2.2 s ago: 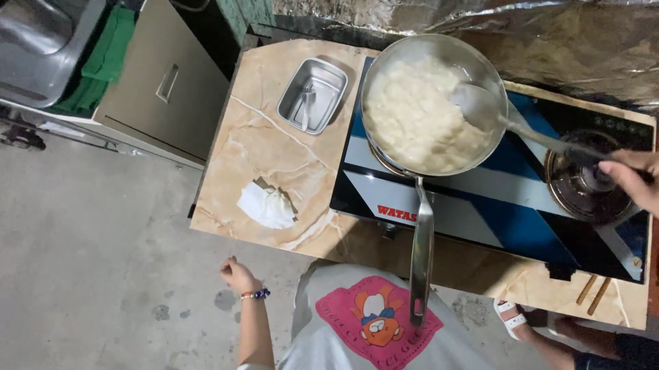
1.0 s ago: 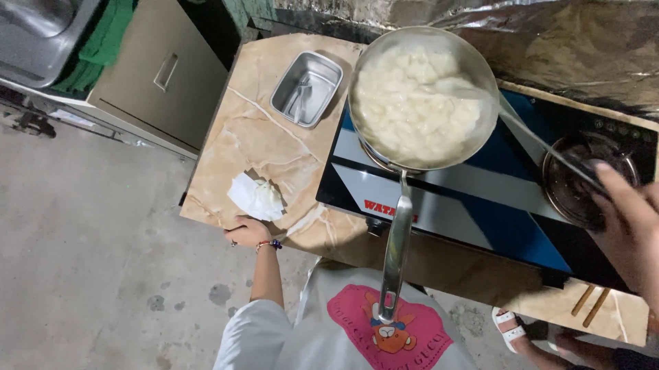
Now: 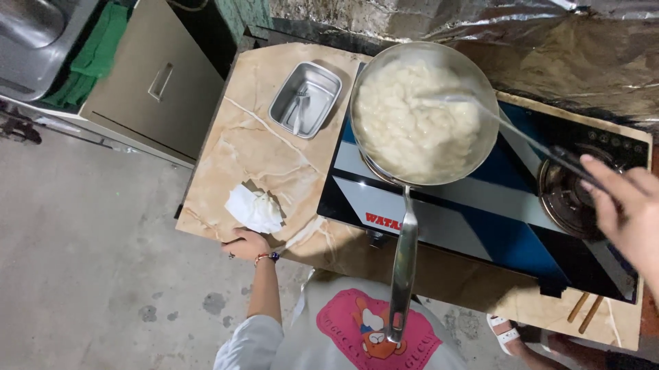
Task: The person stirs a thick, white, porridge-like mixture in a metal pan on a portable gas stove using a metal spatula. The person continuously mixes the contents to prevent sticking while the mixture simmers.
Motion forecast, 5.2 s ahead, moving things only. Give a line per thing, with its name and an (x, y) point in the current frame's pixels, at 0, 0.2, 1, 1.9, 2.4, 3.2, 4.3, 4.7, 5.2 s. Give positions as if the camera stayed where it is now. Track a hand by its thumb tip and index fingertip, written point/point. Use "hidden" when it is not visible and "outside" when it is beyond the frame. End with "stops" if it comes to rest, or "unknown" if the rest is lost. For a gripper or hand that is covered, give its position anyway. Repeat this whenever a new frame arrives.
metal spatula with black handle: (520, 134) (538, 113) (463, 110) (457, 156) (522, 113) (476, 206) (533, 145) (502, 175) (461, 159)
right hand: (594, 184)/(585, 158) (599, 148)/(598, 127) (524, 125)/(487, 101) (518, 208)/(503, 179) (573, 157)/(570, 127) (512, 336)/(532, 241) (582, 181)/(580, 161) (557, 194)/(541, 186) (488, 174)/(484, 210)

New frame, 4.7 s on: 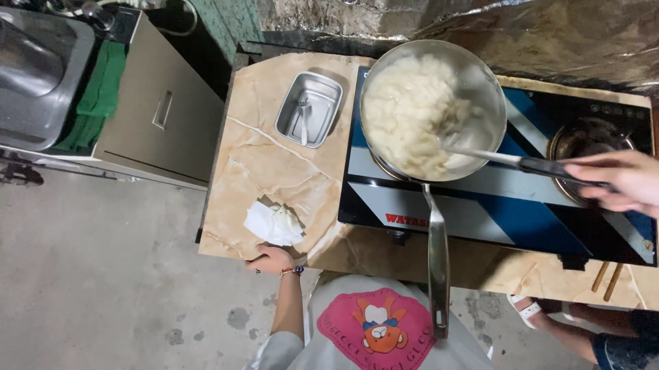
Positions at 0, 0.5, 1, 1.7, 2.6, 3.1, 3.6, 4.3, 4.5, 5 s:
metal spatula with black handle: (515, 161) (477, 154) (553, 162) (521, 143) (471, 186) (542, 119) (520, 146) (470, 179) (503, 170) (544, 140)
left hand: (256, 248)/(247, 256) (256, 249)/(246, 258) (230, 251)/(221, 260) (220, 235)/(212, 243) stops
right hand: (573, 174)/(555, 167) (507, 165)/(506, 200) (609, 232)/(604, 194) (573, 155)/(563, 145) (526, 307)/(506, 219) (594, 164)/(591, 136) (580, 156)/(567, 151) (545, 268)/(513, 211) (531, 311)/(566, 211) (596, 175)/(593, 161)

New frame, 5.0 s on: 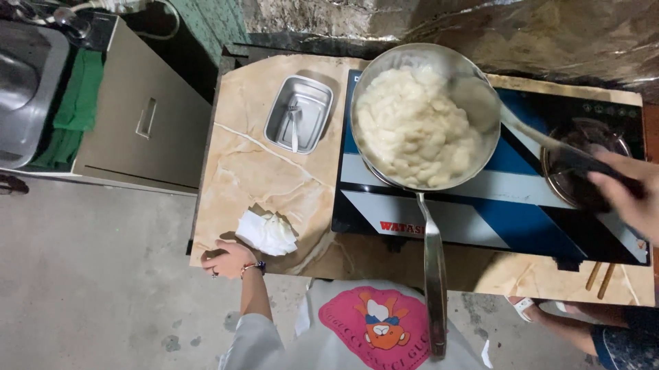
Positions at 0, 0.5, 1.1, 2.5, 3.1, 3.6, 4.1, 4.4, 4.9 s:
metal spatula with black handle: (541, 139) (525, 170) (470, 181) (469, 176) (466, 191) (498, 185) (530, 190) (475, 171) (480, 155)
right hand: (594, 175)/(591, 160) (582, 193)/(573, 162) (507, 212)/(516, 219) (519, 234)/(507, 253) (487, 241)/(473, 261) (537, 254)/(509, 261) (602, 219)/(598, 192) (520, 203)/(526, 178) (539, 180)/(525, 208)

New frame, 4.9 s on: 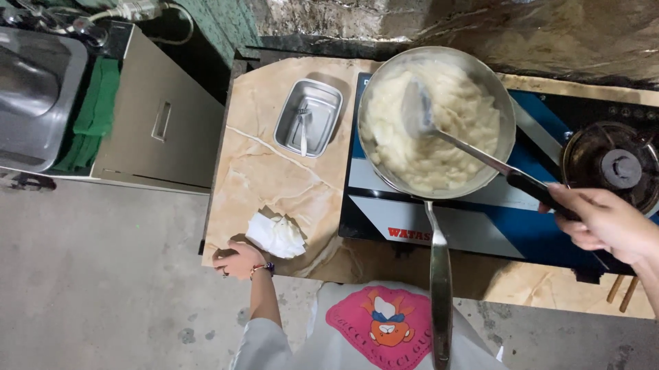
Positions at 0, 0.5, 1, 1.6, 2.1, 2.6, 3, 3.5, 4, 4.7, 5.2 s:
metal spatula with black handle: (489, 160) (481, 159) (496, 88) (496, 75) (481, 83) (458, 127) (476, 100) (513, 175) (511, 147) (515, 144) (517, 142)
right hand: (552, 188)/(537, 216) (543, 177)/(553, 163) outside/(606, 81) (628, 26)/(610, 56) (541, 44)/(572, 79) (512, 132)/(508, 163) (514, 96)/(500, 118) (611, 180)/(590, 219) (595, 207)/(566, 201) unknown

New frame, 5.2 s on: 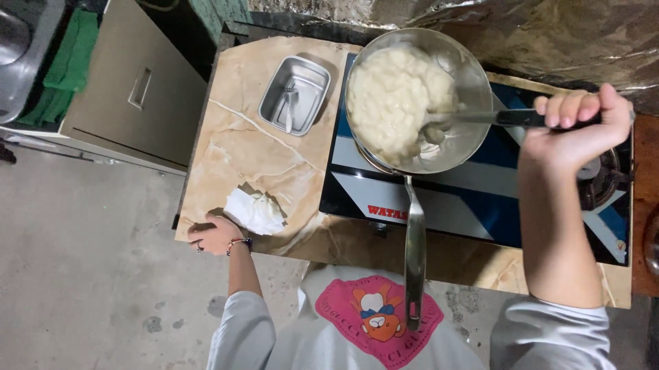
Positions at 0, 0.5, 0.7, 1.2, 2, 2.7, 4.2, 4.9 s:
metal spatula with black handle: (494, 117) (453, 152) (475, 150) (402, 128) (514, 97) (506, 101) (491, 123) (540, 110)
right hand: (601, 93)/(584, 119) (504, 203)/(512, 210) (534, 231)/(543, 233) (399, 209)/(433, 206) (588, 137)/(565, 152) (625, 66)/(598, 94) (591, 165)/(568, 185) (619, 64)/(613, 83)

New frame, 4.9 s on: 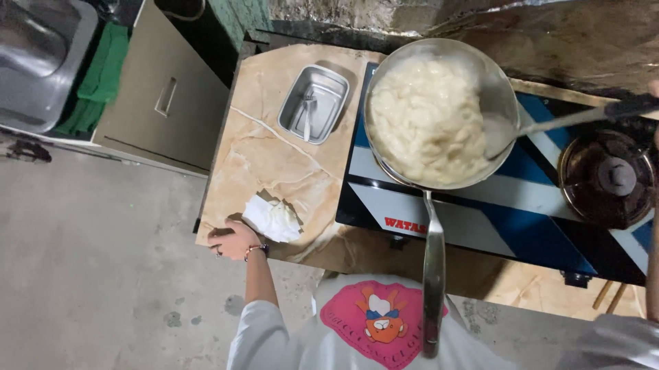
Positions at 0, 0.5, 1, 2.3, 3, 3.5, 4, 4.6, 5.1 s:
metal spatula with black handle: (571, 120) (529, 114) (481, 163) (531, 148) (501, 172) (569, 131) (549, 84) (522, 154) (559, 202)
left hand: (225, 220)/(214, 233) (225, 222)/(217, 233) (224, 221)/(217, 235) (262, 249)/(260, 255) stops
right hand: outside/(655, 94) outside/(619, 119) (560, 267)/(544, 258) outside/(626, 150) (572, 253)/(564, 244) outside outside/(657, 60) (624, 179)/(585, 194) (649, 338)/outside

